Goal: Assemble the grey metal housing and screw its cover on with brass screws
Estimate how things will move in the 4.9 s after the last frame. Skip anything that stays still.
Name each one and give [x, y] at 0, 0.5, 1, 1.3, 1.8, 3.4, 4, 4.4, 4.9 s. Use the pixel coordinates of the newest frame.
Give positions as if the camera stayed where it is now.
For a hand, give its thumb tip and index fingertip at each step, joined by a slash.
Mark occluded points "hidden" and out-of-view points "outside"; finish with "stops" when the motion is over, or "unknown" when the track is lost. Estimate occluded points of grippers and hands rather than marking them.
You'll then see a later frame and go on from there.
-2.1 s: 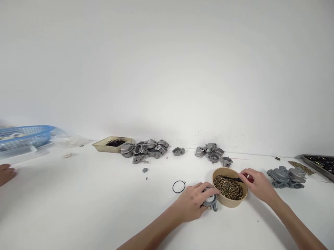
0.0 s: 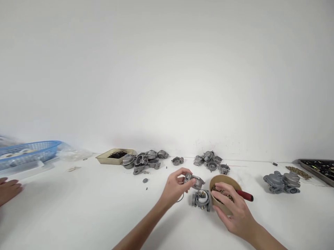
grey metal housing body: [202, 200] [202, 200] [202, 200] [196, 223] [199, 215] [199, 210] [200, 209] [202, 212] [199, 210]
grey domed metal cover: [195, 182] [200, 193] [206, 206] [214, 202] [207, 213] [206, 204] [209, 197] stops
left hand: [197, 178]/[192, 176] [199, 179]/[199, 189] [203, 197]/[204, 201] [199, 248]/[208, 217] [202, 232]/[205, 216] [207, 230]/[206, 202] [207, 223]/[209, 196] [207, 209]/[205, 200] [206, 205]/[207, 206]
right hand: [218, 202]/[211, 195] [202, 206]/[201, 192] [208, 211]/[204, 195] [211, 214]/[215, 192] [207, 233]/[206, 201] [209, 214]/[202, 198] [210, 208]/[209, 192] [211, 205]/[212, 192] [211, 209]/[213, 194]

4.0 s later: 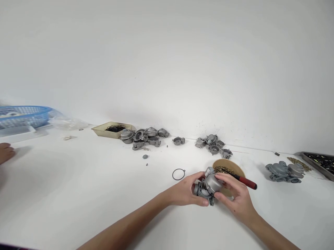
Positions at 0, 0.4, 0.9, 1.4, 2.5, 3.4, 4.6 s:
grey domed metal cover: [213, 181] [215, 178] [215, 180] [216, 179] [219, 177] [211, 183] [213, 178]
black rubber O-ring: hidden hidden hidden [208, 181] [179, 174] [178, 161] [178, 161]
left hand: [210, 206]/[212, 180] [211, 194]/[208, 184] [212, 191]/[212, 191] [211, 188]/[208, 190] [174, 178]/[176, 181] [200, 206]/[205, 181] [205, 191]/[204, 187]
right hand: [214, 192]/[214, 177] [216, 190]/[217, 176] [215, 193]/[217, 179] [216, 192]/[219, 178] [221, 189]/[221, 176] [212, 193]/[213, 181] [213, 189]/[215, 178]

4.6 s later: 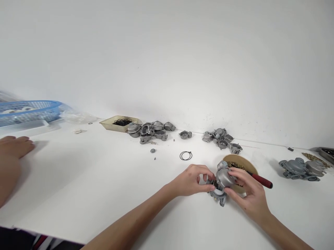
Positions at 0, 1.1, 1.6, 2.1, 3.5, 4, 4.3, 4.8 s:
grey domed metal cover: [225, 176] [227, 174] [229, 173] [232, 173] [231, 173] [232, 172] [231, 173] [230, 175]
left hand: [216, 189]/[215, 184] [223, 190]/[217, 189] [215, 183]/[218, 180] [214, 183]/[214, 183] [214, 180]/[215, 185] [215, 181]/[219, 178] [216, 181]/[219, 178] [214, 192]/[219, 174]
right hand: [225, 187]/[227, 175] [227, 185]/[227, 172] [231, 183]/[232, 171] [235, 180]/[234, 171] [235, 180]/[234, 170] [235, 181]/[234, 170] [234, 181]/[233, 171] [231, 185]/[231, 173]

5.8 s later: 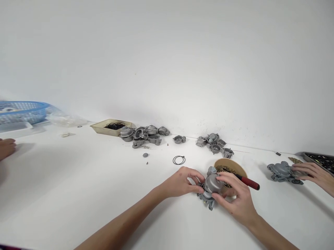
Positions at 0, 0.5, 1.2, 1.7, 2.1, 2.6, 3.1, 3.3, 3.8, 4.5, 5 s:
grey domed metal cover: [213, 182] [209, 187] [208, 187] [208, 189] [208, 189] [208, 189] [207, 189] [208, 189] [209, 189] [205, 188] [206, 188]
red-handled screwdriver: [243, 179] [243, 179] [243, 179] [241, 165] [252, 163] [254, 164] [254, 166] [249, 169] [251, 167] [257, 166] [253, 172]
left hand: [205, 193]/[205, 186] [203, 204]/[202, 187] [203, 203]/[205, 169] [211, 208]/[215, 183] [211, 208]/[214, 184] [211, 208]/[215, 185] [209, 208]/[215, 185] [210, 209]/[215, 185] [211, 208]/[216, 189] [206, 201]/[212, 189] [208, 201]/[214, 188]
right hand: [214, 192]/[214, 180] [208, 197]/[208, 186] [248, 187]/[242, 173] [244, 166]/[239, 161] [256, 159]/[254, 157] [259, 158]/[258, 158] [259, 160]/[256, 162] [252, 162]/[250, 164] [255, 161]/[254, 162] [262, 159]/[260, 160] [260, 163]/[258, 164]

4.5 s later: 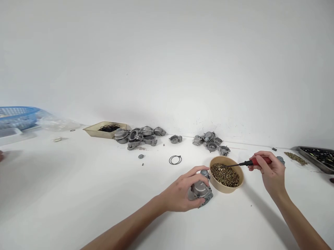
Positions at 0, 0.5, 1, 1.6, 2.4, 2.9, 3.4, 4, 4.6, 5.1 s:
red-handled screwdriver: [250, 162] [246, 169] [242, 172] [242, 171] [244, 173] [247, 165] [244, 164] [243, 164] [246, 163] [246, 166]
left hand: [201, 200]/[207, 188] [203, 200]/[209, 187] [204, 200]/[208, 187] [203, 200]/[207, 187] [204, 202]/[211, 193] [205, 205]/[212, 185] [207, 203]/[210, 175] [205, 201]/[210, 177] [209, 198]/[209, 174] [203, 175]/[207, 172]
right hand: [256, 155]/[254, 156] [254, 160]/[251, 160] [249, 162]/[246, 163] [248, 161]/[246, 163] [250, 161]/[247, 163] [253, 157]/[252, 158] [248, 157]/[247, 159] [246, 157]/[246, 158] [252, 156]/[251, 157] [258, 161]/[254, 160]

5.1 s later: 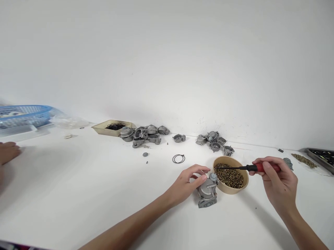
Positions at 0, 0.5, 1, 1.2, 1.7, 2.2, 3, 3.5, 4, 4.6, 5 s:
red-handled screwdriver: [252, 167] [243, 170] [247, 169] [247, 168] [248, 171] [257, 153] [225, 166] [224, 166] [225, 164] [221, 172] [220, 172]
small brass screw: [218, 169] [206, 172] [203, 173] [200, 180] [199, 183] hidden hidden hidden hidden hidden hidden
left hand: [206, 175]/[211, 172] [205, 175]/[207, 172] [202, 173]/[204, 174] [200, 180]/[202, 181] [199, 182]/[201, 184] [211, 211]/[211, 179] [209, 201]/[213, 180] [211, 203]/[213, 180] [210, 204]/[214, 179] [207, 202]/[213, 178] [215, 205]/[216, 182]
right hand: [264, 162]/[260, 161] [255, 165]/[250, 164] [259, 165]/[254, 162] [259, 163]/[256, 162] [257, 165]/[257, 160] [264, 140]/[266, 135] [221, 156]/[222, 153] [220, 154]/[218, 152] [222, 151]/[219, 148] [223, 166]/[210, 159] [223, 168]/[208, 156]

